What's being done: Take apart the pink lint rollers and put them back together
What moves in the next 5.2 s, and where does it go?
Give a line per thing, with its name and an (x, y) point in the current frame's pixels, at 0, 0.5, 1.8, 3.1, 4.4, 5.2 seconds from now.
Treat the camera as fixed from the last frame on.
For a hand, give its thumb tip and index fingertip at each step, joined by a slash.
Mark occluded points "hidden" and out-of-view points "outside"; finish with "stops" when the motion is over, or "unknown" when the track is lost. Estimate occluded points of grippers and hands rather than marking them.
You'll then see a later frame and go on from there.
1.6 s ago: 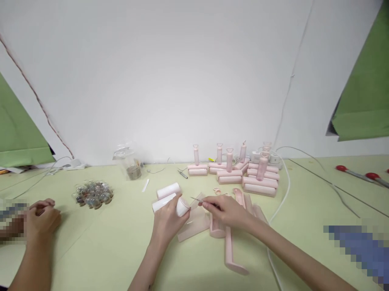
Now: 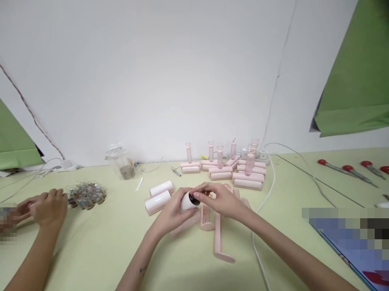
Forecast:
metal prying tool: (203, 192) (210, 175) (306, 134) (200, 200) hidden (214, 187)
white lint roll: (188, 201) (189, 194) (148, 206) stops
white lint roll: (221, 175) (221, 175) (221, 175) (221, 175) (221, 175) (185, 241)
pink roller frame: (221, 170) (221, 170) (221, 170) (180, 231) (177, 235) (180, 231)
translucent roller cover: (187, 224) (187, 224) (150, 213) stops
translucent pink handle: (220, 157) (220, 157) (220, 157) (186, 207) (165, 197) (185, 197)
pink hanging ring cap: hidden hidden hidden (189, 197) (226, 188) hidden
clear inner tube: (210, 192) (198, 186) (284, 168) hidden hidden hidden
left hand: (195, 208)/(196, 193) (197, 203)/(189, 185) (178, 201)/(175, 182) (193, 209)/(192, 208) (168, 192)/(164, 186) (189, 216)/(180, 202)
right hand: (194, 193)/(193, 198) (210, 173)/(201, 181) (299, 135)/(283, 151) (196, 204)/(191, 197) (226, 194)/(233, 192) (219, 188)/(226, 197)

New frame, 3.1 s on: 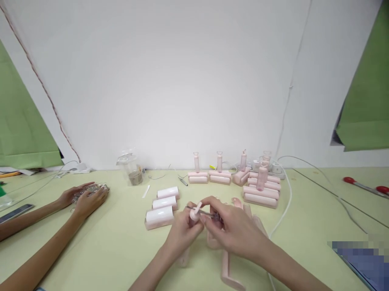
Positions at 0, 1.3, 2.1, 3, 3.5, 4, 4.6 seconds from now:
metal prying tool: (208, 214) hidden (223, 200) (202, 199) (206, 187) (199, 207) (206, 196)
white lint roll: (229, 189) (229, 189) (191, 258) (195, 215) (185, 210) (184, 208) (184, 206)
pink roller frame: (185, 247) (183, 250) (186, 246) (182, 205) (191, 206) (186, 202) (189, 208)
translucent roller cover: hidden (184, 265) (187, 264) (188, 248) (190, 258) stops
translucent pink handle: (193, 220) (170, 208) (187, 209) stops
pink hanging ring cap: (196, 210) (235, 203) hidden hidden hidden hidden hidden
left hand: (200, 223)/(199, 222) (175, 203)/(171, 196) (196, 230)/(187, 213) (187, 269)/(168, 234) (198, 197)/(191, 193) (194, 207)/(189, 202) (198, 207)/(188, 204)
right hand: (204, 219)/(198, 210) (235, 209)/(244, 207) (228, 203)/(235, 213) (198, 203)/(194, 198) (204, 198)/(205, 198) (201, 209)/(206, 221) (201, 207)/(201, 192)

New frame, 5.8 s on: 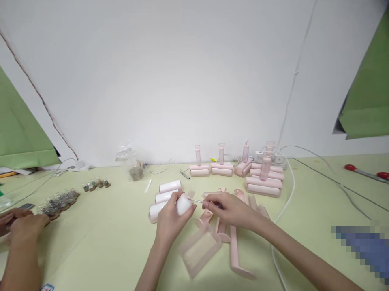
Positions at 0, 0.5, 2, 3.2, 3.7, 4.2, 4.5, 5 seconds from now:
metal prying tool: (203, 202) (199, 221) (211, 204) (315, 163) hidden hidden hidden hidden
white lint roll: (184, 205) (180, 226) (198, 231) (209, 243) (163, 219) (164, 198) (163, 195) (159, 196)
white lint roll: (263, 190) (263, 190) (263, 190) (263, 190) (263, 190) (263, 190) (235, 204) (192, 226)
pink roller frame: (264, 183) (264, 183) (264, 183) (264, 183) (264, 183) (264, 183) (259, 183) (185, 223)
translucent roller cover: (200, 250) (200, 250) (200, 250) (216, 252) (168, 227) (169, 204) (168, 201) (161, 202)
translucent pink handle: (266, 168) (266, 168) (266, 168) (266, 168) (266, 168) (266, 168) (263, 169) (200, 195)
clear inner tube: hidden hidden (203, 219) (267, 222) hidden hidden hidden hidden
left hand: (191, 205)/(185, 197) (189, 228)/(180, 219) (205, 238)/(195, 216) (209, 255)/(202, 228) (160, 221)/(165, 209) (162, 202)/(166, 192) (164, 199)/(163, 186) (210, 208)/(199, 175)
right hand: (207, 202)/(210, 213) (208, 220)/(219, 236) (205, 214)/(202, 211) (306, 170)/(295, 190) unknown

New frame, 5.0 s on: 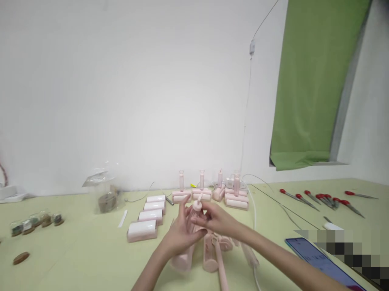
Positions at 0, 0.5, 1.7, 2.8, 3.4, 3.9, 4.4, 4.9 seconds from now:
metal prying tool: hidden (199, 217) hidden hidden (206, 205) (197, 224) (197, 225) (200, 223)
white lint roll: (184, 259) (172, 272) (196, 270) hidden (182, 235) (167, 230) (175, 230) (184, 235)
pink roller frame: (183, 251) (169, 273) (192, 264) (182, 238) (185, 239) (170, 231) (176, 221) (186, 234)
translucent roller cover: (179, 264) (170, 271) (202, 266) (200, 256) stops
translucent pink handle: (194, 218) (178, 229) (184, 232) (218, 211) (212, 219) hidden hidden hidden
pink hanging ring cap: (198, 204) (181, 218) (216, 225) hidden hidden hidden hidden hidden
left hand: (205, 230)/(192, 198) (186, 225)/(178, 237) (192, 234)/(188, 225) (162, 226)/(162, 222) (196, 236)/(192, 238) (174, 219)/(170, 218) (183, 232)/(178, 224) (193, 232)/(183, 225)
right hand: (194, 219)/(196, 216) (197, 218)/(191, 219) (214, 233)/(220, 225) (214, 223)/(207, 214) (207, 215)/(210, 222) (206, 231)/(200, 230) (200, 227)/(191, 229) (197, 219)/(188, 206)

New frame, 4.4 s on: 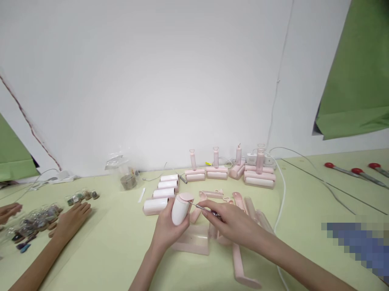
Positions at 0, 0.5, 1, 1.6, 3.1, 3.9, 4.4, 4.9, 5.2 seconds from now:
metal prying tool: (203, 209) (205, 206) (208, 204) (204, 204) (205, 186) (197, 229) (199, 234) (198, 234) (200, 238)
white lint roll: (179, 211) (190, 215) (193, 223) (180, 212) (191, 188) (182, 233) (182, 236) stops
pink roller frame: (186, 199) (197, 211) (203, 212) (186, 199) (193, 205) stops
left hand: (188, 213)/(185, 204) (200, 213)/(191, 205) (203, 228)/(200, 217) (191, 212)/(183, 206) (201, 190)/(189, 187) (185, 234)/(182, 215) (181, 236)/(185, 220) (180, 237)/(181, 219) (181, 240)/(183, 223)
right hand: (205, 211)/(197, 211) (203, 202)/(193, 188) (211, 219)/(204, 206) (208, 206)/(205, 208) (207, 188)/(203, 186) (204, 230)/(209, 246) (208, 236)/(221, 254) (206, 237)/(222, 253) (209, 239)/(223, 254)

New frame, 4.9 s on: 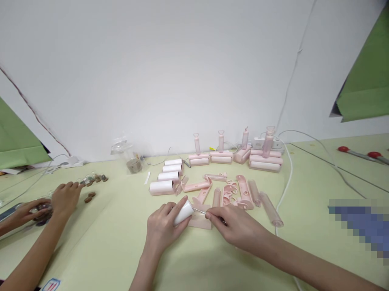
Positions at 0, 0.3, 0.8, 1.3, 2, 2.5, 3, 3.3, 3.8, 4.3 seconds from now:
metal prying tool: (201, 212) (203, 215) (201, 215) (200, 214) (203, 217) (217, 171) (212, 189) hidden hidden hidden
white lint roll: (184, 213) (185, 215) (182, 215) (182, 215) (184, 215) (187, 202) (197, 196) (193, 198) (199, 217) (161, 198)
translucent roller cover: (200, 220) (200, 220) (200, 220) (200, 220) (200, 220) (200, 220) (200, 220) (200, 220) (202, 226) (165, 205)
left hand: (184, 214)/(186, 198) (185, 216)/(187, 202) (185, 217)/(185, 201) (185, 218)/(185, 200) (185, 220)/(186, 205) (193, 209)/(189, 190) (206, 206)/(202, 188) (202, 207)/(198, 186) (203, 235)/(207, 205) (160, 200)/(164, 192)
right hand: (210, 214)/(224, 228) (212, 216)/(225, 229) (209, 218)/(221, 230) (210, 217)/(222, 229) (213, 220)/(225, 232) (223, 179)/(222, 187) (214, 193)/(211, 194) (203, 196)/(206, 205) unknown

